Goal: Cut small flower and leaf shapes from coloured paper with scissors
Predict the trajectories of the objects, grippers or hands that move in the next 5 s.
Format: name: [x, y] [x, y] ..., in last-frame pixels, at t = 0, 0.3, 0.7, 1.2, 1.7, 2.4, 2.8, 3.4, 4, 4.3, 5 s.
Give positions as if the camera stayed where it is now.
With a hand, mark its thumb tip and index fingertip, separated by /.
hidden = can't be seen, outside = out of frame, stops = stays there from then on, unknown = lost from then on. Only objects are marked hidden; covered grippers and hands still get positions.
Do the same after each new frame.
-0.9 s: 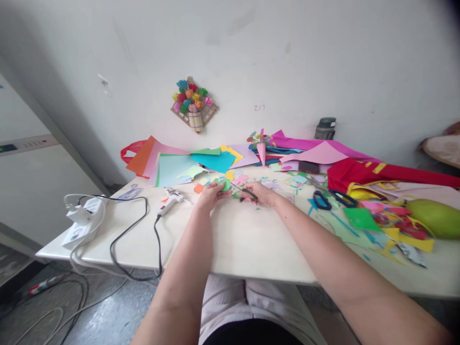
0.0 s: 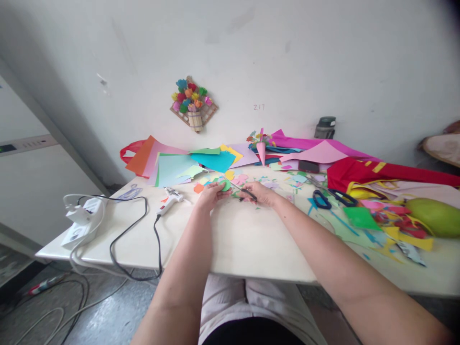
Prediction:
black-handled scissors: [245, 192] [245, 192] [245, 191] [252, 182] [259, 177] [253, 183] [251, 183] [250, 181] [245, 185] stops
green paper leaf: [225, 184] [224, 185] [225, 185] [222, 180] [233, 188] [226, 189] [225, 185] [238, 186] [227, 177] stops
left hand: [226, 184]/[226, 185] [226, 183]/[224, 186] [224, 183]/[222, 185] [222, 179]/[219, 184] [232, 185]/[229, 186] [226, 191]/[220, 192] [224, 188]/[219, 188] [236, 188]/[232, 188] [229, 179]/[226, 182] stops
right hand: [239, 194]/[244, 197] [238, 195]/[244, 197] [237, 195]/[243, 197] [251, 179]/[250, 186] [254, 174]/[254, 180] [245, 183]/[252, 188] [244, 185]/[249, 188] [243, 185]/[245, 178] [237, 188]/[239, 186] [235, 187]/[241, 192] [236, 189]/[240, 193]

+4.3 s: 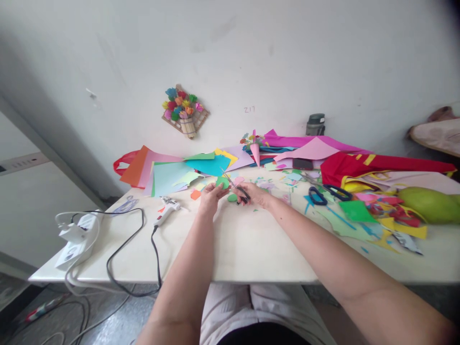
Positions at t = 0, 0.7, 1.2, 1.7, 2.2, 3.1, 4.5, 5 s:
green paper leaf: [223, 182] [224, 182] [224, 183] [218, 182] [221, 186] [225, 191] stops

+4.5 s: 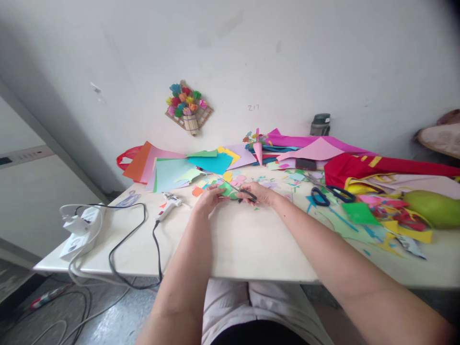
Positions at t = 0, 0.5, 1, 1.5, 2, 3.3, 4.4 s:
green paper leaf: [226, 189] [225, 189] [224, 188] [225, 189] [223, 188] [217, 182] [223, 184]

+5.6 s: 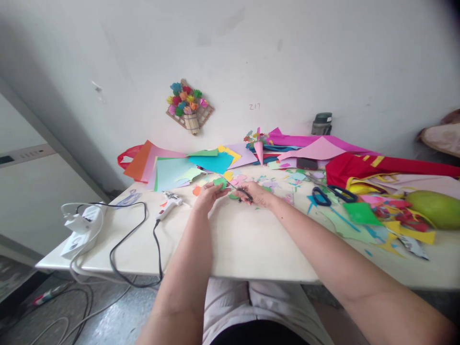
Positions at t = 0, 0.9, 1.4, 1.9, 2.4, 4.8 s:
black-handled scissors: [241, 191] [250, 182] [262, 174] [271, 167] [269, 168] [261, 177]
green paper leaf: [221, 183] [211, 178] [235, 190] [230, 194] stops
left hand: [222, 184]/[223, 184] [215, 180]/[212, 182] [231, 190]/[228, 195] [227, 195]/[226, 190] [219, 195]/[221, 190] [220, 172]/[221, 175]
right hand: [231, 194]/[239, 197] [244, 178]/[244, 186] [252, 168]/[257, 174] [261, 162]/[267, 169] [259, 165]/[264, 168] [252, 175]/[255, 176]

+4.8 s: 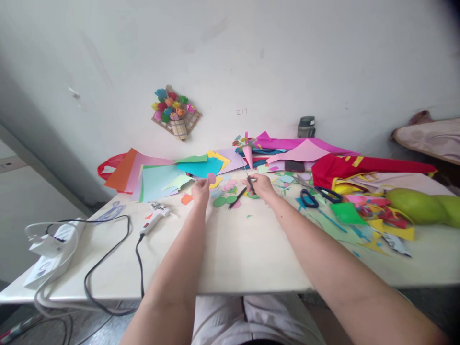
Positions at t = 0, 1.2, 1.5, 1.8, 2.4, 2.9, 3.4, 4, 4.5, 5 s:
black-handled scissors: [250, 182] [256, 172] [264, 178] [265, 182] [264, 187] stops
black pen: [238, 197] [238, 197] [238, 197] [238, 197] [238, 197] [242, 202] [243, 187] [257, 204] stops
pink paper petal: [211, 178] [220, 189] [221, 190] [225, 187] [221, 200] [220, 202] [220, 202] [221, 198] [217, 196] [221, 194]
left hand: [209, 179]/[211, 182] [226, 182]/[219, 192] [224, 185]/[218, 193] [226, 185]/[221, 191] [226, 191]/[223, 193] [228, 200]/[218, 199] [223, 197]/[217, 198] [221, 193]/[218, 199] [214, 191]/[213, 197] [220, 188]/[219, 194]
right hand: [241, 181]/[245, 181] [257, 175]/[261, 170] [270, 181]/[273, 179] [273, 185]/[276, 180] [268, 182]/[269, 179] [258, 198]/[250, 199] [252, 191]/[247, 191] [255, 191]/[250, 192] [232, 208]/[241, 204] [240, 201]/[237, 196]

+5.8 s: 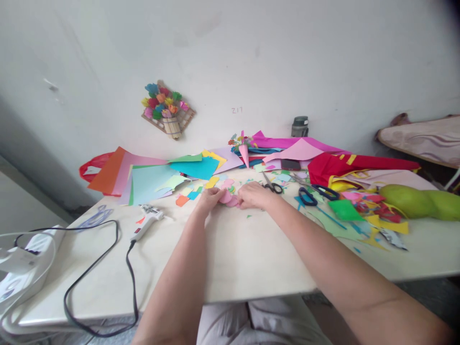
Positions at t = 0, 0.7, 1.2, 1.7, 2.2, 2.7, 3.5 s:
pink paper petal: [225, 196] [225, 195] [226, 189] [229, 188] stops
left hand: [228, 189]/[221, 198] [228, 188]/[220, 198] [228, 182]/[227, 189] [227, 183]/[232, 188] [231, 186]/[233, 190] [234, 188]/[235, 191] [228, 189]/[230, 191]
right hand: [240, 206]/[242, 206] [242, 199]/[241, 200] [247, 183]/[247, 184] [240, 189]/[234, 190] [235, 187]/[236, 188] [235, 189]/[240, 192] [234, 187]/[234, 190]

